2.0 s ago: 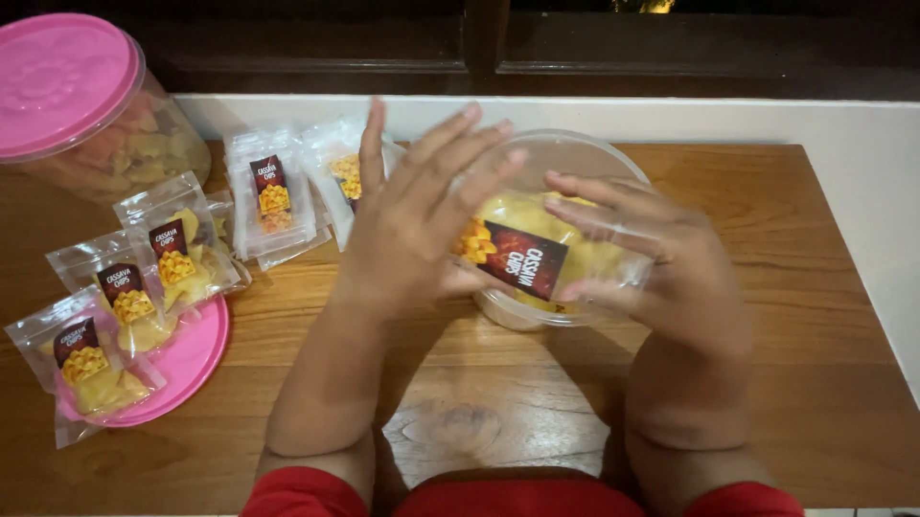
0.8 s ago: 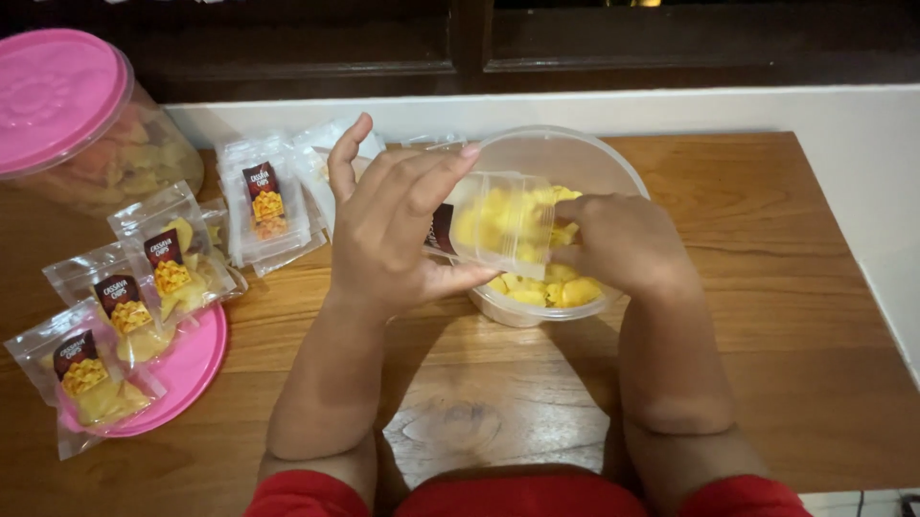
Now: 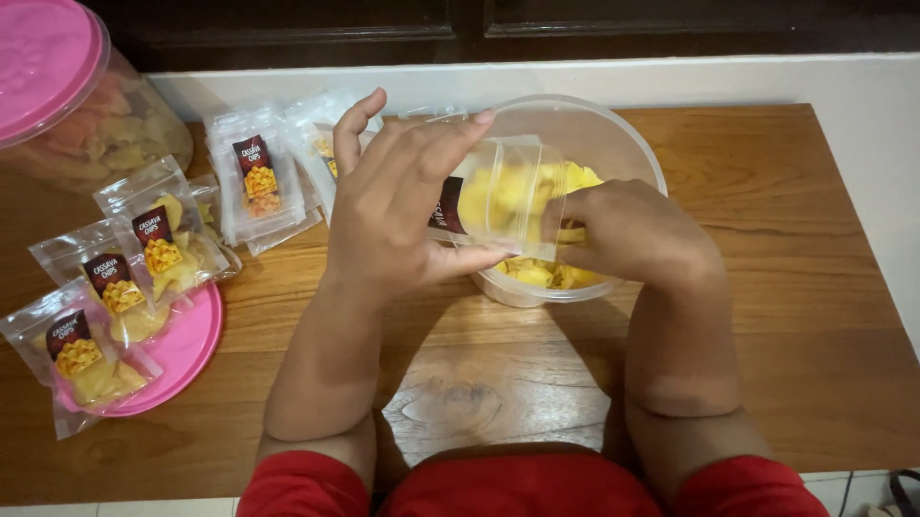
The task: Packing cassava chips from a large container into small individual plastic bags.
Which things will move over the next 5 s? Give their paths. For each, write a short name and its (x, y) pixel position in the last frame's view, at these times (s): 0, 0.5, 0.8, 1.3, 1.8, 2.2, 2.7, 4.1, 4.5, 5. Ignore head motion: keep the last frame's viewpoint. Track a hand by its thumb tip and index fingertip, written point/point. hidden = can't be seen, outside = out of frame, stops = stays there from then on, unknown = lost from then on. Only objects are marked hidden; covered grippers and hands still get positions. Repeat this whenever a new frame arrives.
clear zip bag with cassava chips label: (453, 201) (451, 198) (453, 196) (452, 200) (454, 182) (471, 177) (477, 181) (447, 184) (464, 190) (458, 182)
handful of yellow cassava chips: hidden hidden hidden (578, 223) (604, 143) (588, 145) (536, 157) hidden hidden hidden
small bunch of yellow cassava chips: hidden hidden hidden hidden hidden hidden hidden hidden (545, 253) (575, 191)
left hand: (533, 245)/(481, 119) (536, 237)/(485, 120) (536, 237)/(485, 119) (537, 239)/(489, 124) (537, 226)/(483, 110) (549, 221)/(500, 110) (546, 218)/(507, 116) (514, 223)/(440, 113) (546, 234)/(486, 120) (536, 230)/(479, 113)
right hand: (560, 252)/(556, 250) (565, 266)/(552, 254) (561, 285)/(549, 231) (577, 245)/(558, 243) (609, 152)/(637, 115) (596, 150)/(621, 120) (541, 160)/(564, 138) (547, 287)/(520, 249) (557, 278)/(561, 269) (577, 221)/(570, 160)

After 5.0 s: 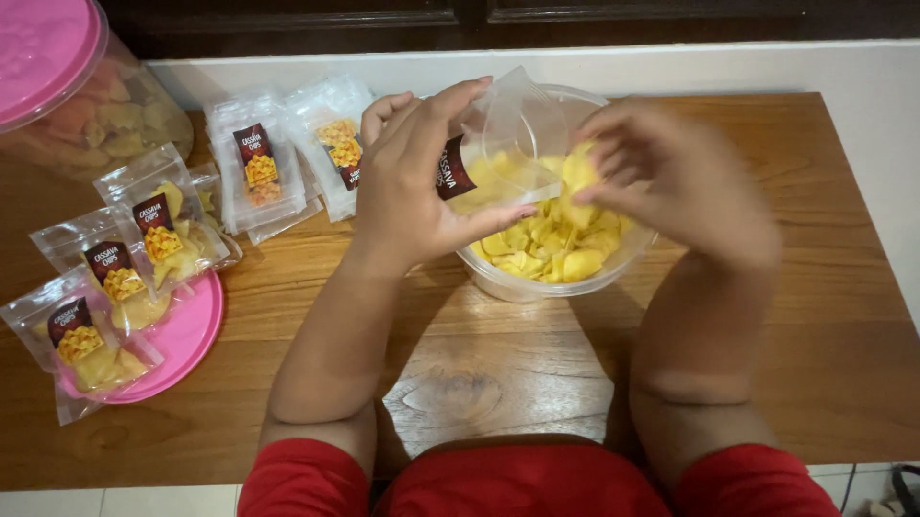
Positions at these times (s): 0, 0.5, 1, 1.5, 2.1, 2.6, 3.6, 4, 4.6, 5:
small bunch of yellow cassava chips: (579, 175) (550, 146) hidden hidden hidden hidden hidden hidden hidden hidden
large yellow cassava chips: hidden hidden hidden (628, 190) (649, 163) (629, 157) (492, 132) (466, 139) (465, 128) (468, 131)
left hand: (539, 213)/(481, 92) (542, 214)/(501, 105) (527, 195)/(457, 78) (538, 211)/(480, 89) (544, 214)/(492, 99) (549, 219)/(503, 99) (539, 190)/(465, 73) (503, 189)/(451, 110) (494, 196)/(445, 110) (497, 197)/(447, 107)
right hand: (581, 206)/(574, 143) (533, 169)/(566, 91) (609, 188)/(620, 137) (601, 182)/(595, 130) (646, 135)/(660, 131) (611, 185)/(636, 185) (549, 216)/(542, 163) (542, 232)/(544, 176) (556, 238)/(547, 206) (559, 249)/(551, 226)

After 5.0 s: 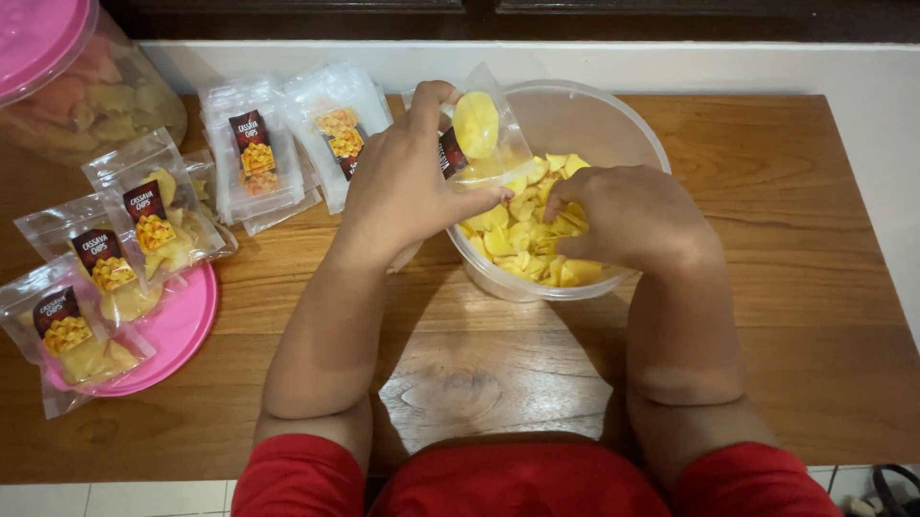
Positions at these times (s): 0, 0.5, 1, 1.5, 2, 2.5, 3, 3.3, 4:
clear zip bag with cassava chips label: (456, 151) (455, 149) (452, 146) (476, 151) (483, 155) (487, 156) (479, 156) (292, 164) (430, 168)
large yellow cassava chips: (476, 124) (476, 122) (472, 121) (513, 135) hidden hidden hidden hidden hidden
handful of yellow cassava chips: hidden hidden (570, 202) (595, 125) (568, 133) (543, 147) hidden hidden hidden
left hand: (504, 192)/(454, 99) (509, 190)/(455, 99) (505, 186)/(454, 95) (555, 201)/(510, 81) (558, 199)/(519, 84) (563, 205)/(520, 84) (550, 199)/(507, 78) (186, 238)/(289, 5) (390, 180)/(418, 79)
right hand: (563, 247)/(556, 223) (583, 222)/(571, 210) (574, 211)/(551, 182) (598, 130)/(647, 77) (554, 145)/(611, 113) (564, 135)/(556, 126) (592, 235)/(536, 152) (770, 149)/(696, 114) (478, 275)/(502, 101)

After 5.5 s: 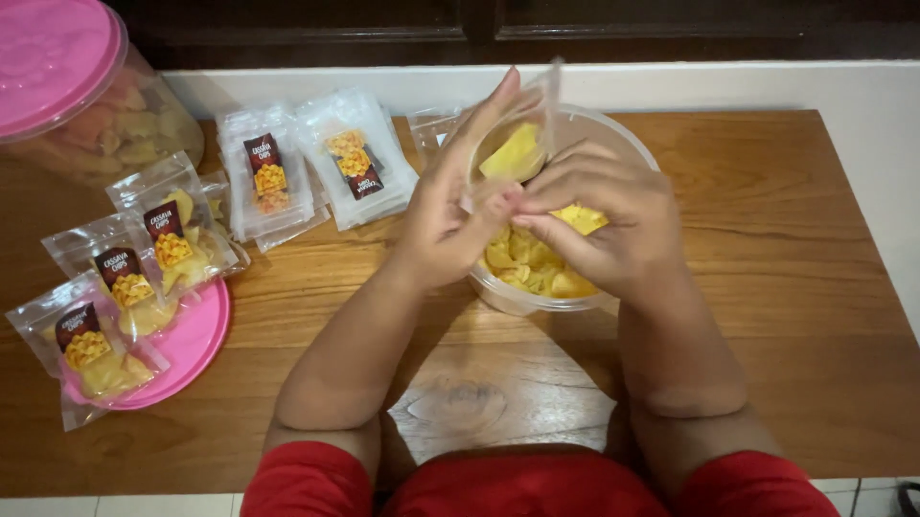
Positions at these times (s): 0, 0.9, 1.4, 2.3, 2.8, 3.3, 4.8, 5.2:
clear zip bag with cassava chips label: (510, 161) (536, 203) (548, 218) (595, 176) (403, 62) outside (111, 206) (111, 206)
left hand: (518, 182)/(509, 79) (524, 186)/(545, 156) (543, 202)/(567, 166) (551, 232)/(545, 170) (413, 128)/(371, 78) (18, 120)/(38, 103) (242, 91)/(261, 93) (380, 176)/(302, 137)
right hand: (507, 219)/(519, 214) (555, 182)/(573, 180) (545, 208)/(557, 190) (698, 117)/(689, 133) (547, 190)/(566, 190) (567, 189)/(570, 184) (554, 241)/(534, 200) (550, 249)/(533, 204)

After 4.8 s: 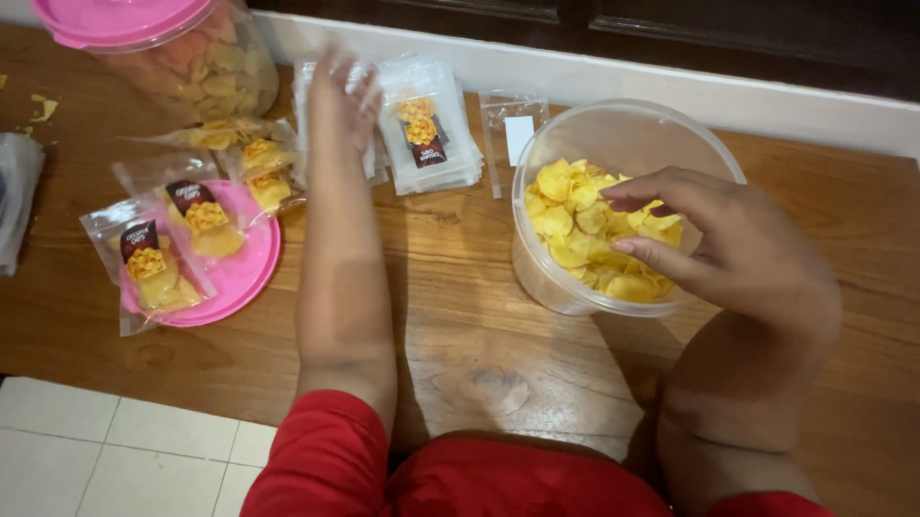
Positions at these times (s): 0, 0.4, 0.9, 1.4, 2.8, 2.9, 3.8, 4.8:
clear zip bag with cassava chips label: (420, 126) (419, 124) (401, 113) (562, 74) (584, 131) (591, 129) (571, 113) (611, 209)
left hand: (331, 45)/(345, 49) (442, 152)/(374, 100) (371, 115)/(368, 91) (528, 105)/(511, 90) (630, 260)/(611, 230) (622, 258)/(609, 230) (590, 214)/(586, 233) (666, 232)/(666, 154)
right hand: (626, 249)/(611, 204) (619, 257)/(608, 208) (617, 257)/(609, 210) (608, 233)/(646, 108) (635, 270)/(632, 158) (628, 268)/(627, 163) (661, 172)/(726, 147) (622, 233)/(614, 199)

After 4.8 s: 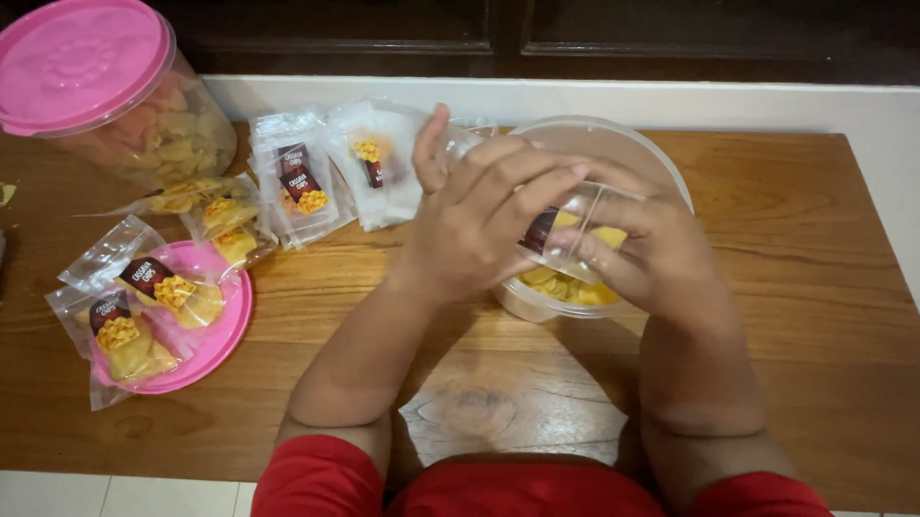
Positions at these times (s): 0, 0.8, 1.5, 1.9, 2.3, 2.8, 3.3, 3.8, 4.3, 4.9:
clear zip bag with cassava chips label: (529, 223) (533, 228) (472, 210) (462, 206) (460, 208) (463, 205) (469, 208) (472, 209) (476, 203) (479, 181)
handful of yellow cassava chips: hidden hidden hidden hidden hidden hidden hidden hidden (572, 219) (638, 169)
left hand: (593, 236)/(577, 165) (574, 262)/(564, 161) (545, 295)/(501, 122) (532, 304)/(493, 128) (537, 309)/(491, 129) (530, 308)/(493, 126) (534, 313)/(501, 127) (534, 309)/(505, 131) (545, 300)/(520, 133) (541, 241)/(505, 123)
right hand: (557, 242)/(545, 211) (558, 268)/(567, 178) (616, 209)/(650, 224) (561, 250)/(540, 200) (561, 237)/(548, 200) (559, 234)/(558, 212) (556, 226)/(566, 219) (556, 216)/(545, 191) (555, 240)/(537, 203) (639, 172)/(662, 126)

